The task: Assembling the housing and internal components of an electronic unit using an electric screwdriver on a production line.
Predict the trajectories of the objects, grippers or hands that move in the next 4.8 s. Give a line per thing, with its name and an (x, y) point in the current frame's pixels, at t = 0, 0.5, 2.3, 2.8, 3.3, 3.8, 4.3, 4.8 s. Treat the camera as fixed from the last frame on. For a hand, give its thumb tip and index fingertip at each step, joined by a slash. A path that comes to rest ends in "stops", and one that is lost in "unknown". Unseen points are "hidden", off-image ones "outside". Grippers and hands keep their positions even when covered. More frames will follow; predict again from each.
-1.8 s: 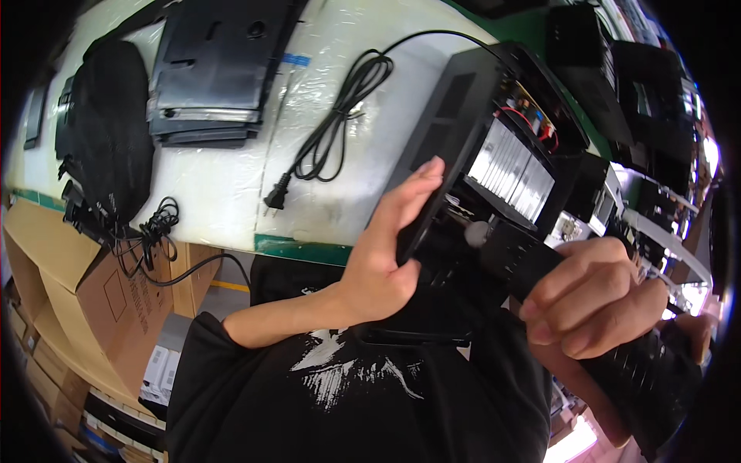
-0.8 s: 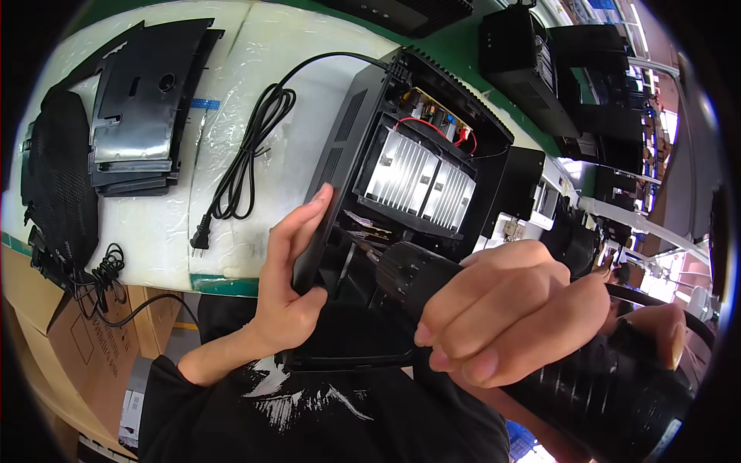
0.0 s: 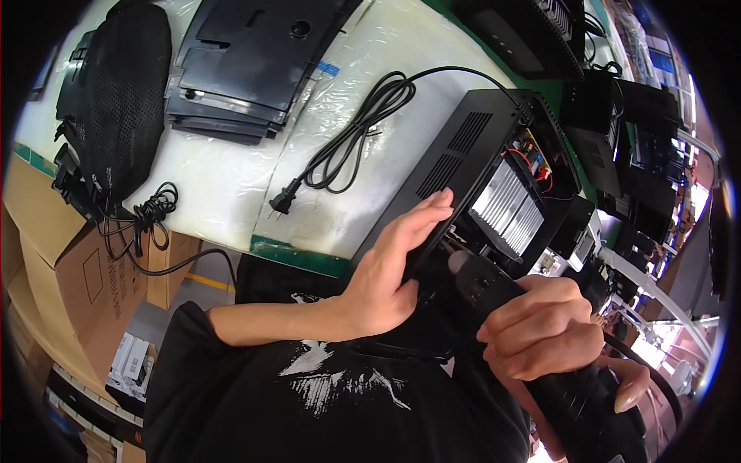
black electronic unit housing with power cord: (469, 220) (467, 228) (510, 229) (497, 225) (485, 217) (484, 215) (491, 223) (497, 215)
black electric screwdriver: (544, 353) (566, 367) (600, 364) (547, 430) (549, 402) (539, 398) (545, 391) (553, 424)
left hand: (405, 278)/(451, 210) (410, 273)/(452, 213) (436, 219)/(473, 206) (427, 215)/(467, 193) (416, 208)/(462, 184) (416, 210)/(461, 185) (422, 218)/(465, 194) (420, 215)/(458, 194)
right hand: (531, 390)/(514, 363) (579, 446)/(602, 360) (621, 396)/(620, 366) outside/(595, 456) (538, 450)/(555, 412) (544, 418)/(530, 401) (530, 447)/(584, 399) outside/(565, 443)

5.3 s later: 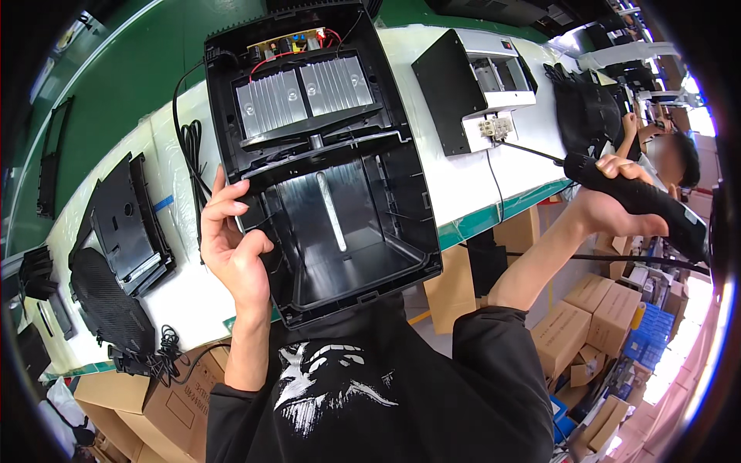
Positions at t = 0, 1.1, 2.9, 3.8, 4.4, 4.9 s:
black electronic unit housing with power cord: (322, 164) (317, 168) (251, 225) (237, 235) (212, 233) (233, 218)
black electric screwdriver: (625, 191) (632, 144) (473, 429) (337, 406) (284, 404) (540, 384)
left hand: (258, 240)/(241, 209) (262, 234)/(247, 207) (279, 221)/(284, 215) (277, 226)/(279, 220) (278, 229)/(279, 216) (288, 221)/(281, 204)
right hand: (660, 246)/(625, 168) (679, 173)/(630, 119) outside (372, 421)/(378, 425) (355, 461)/(323, 442) (565, 454)/(596, 405)

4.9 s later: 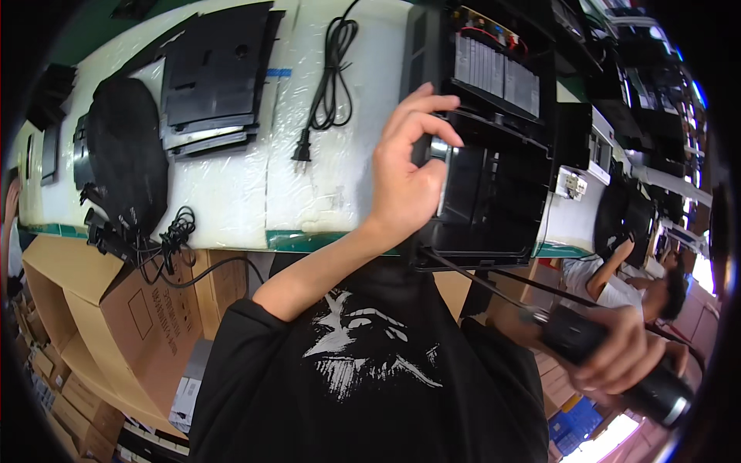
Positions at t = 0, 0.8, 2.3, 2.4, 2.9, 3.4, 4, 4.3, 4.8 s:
black electronic unit housing with power cord: (484, 137) (490, 132) hidden outside outside stops
black electric screwdriver: (602, 353) (559, 200) (566, 202) stops
left hand: (430, 164)/(449, 147) (404, 169)/(416, 150) outside outside (415, 67)/(431, 55) (380, 83)/(399, 63) (376, 82)/(394, 59) stops
right hand: (607, 410)/(623, 380) (566, 186)/(571, 197) (426, 151)/(440, 127) (413, 178)/(423, 157) (429, 165)/(434, 152) (425, 102)/(417, 91) (430, 98)/(422, 88) (431, 98)/(421, 90) (426, 96)/(415, 93)

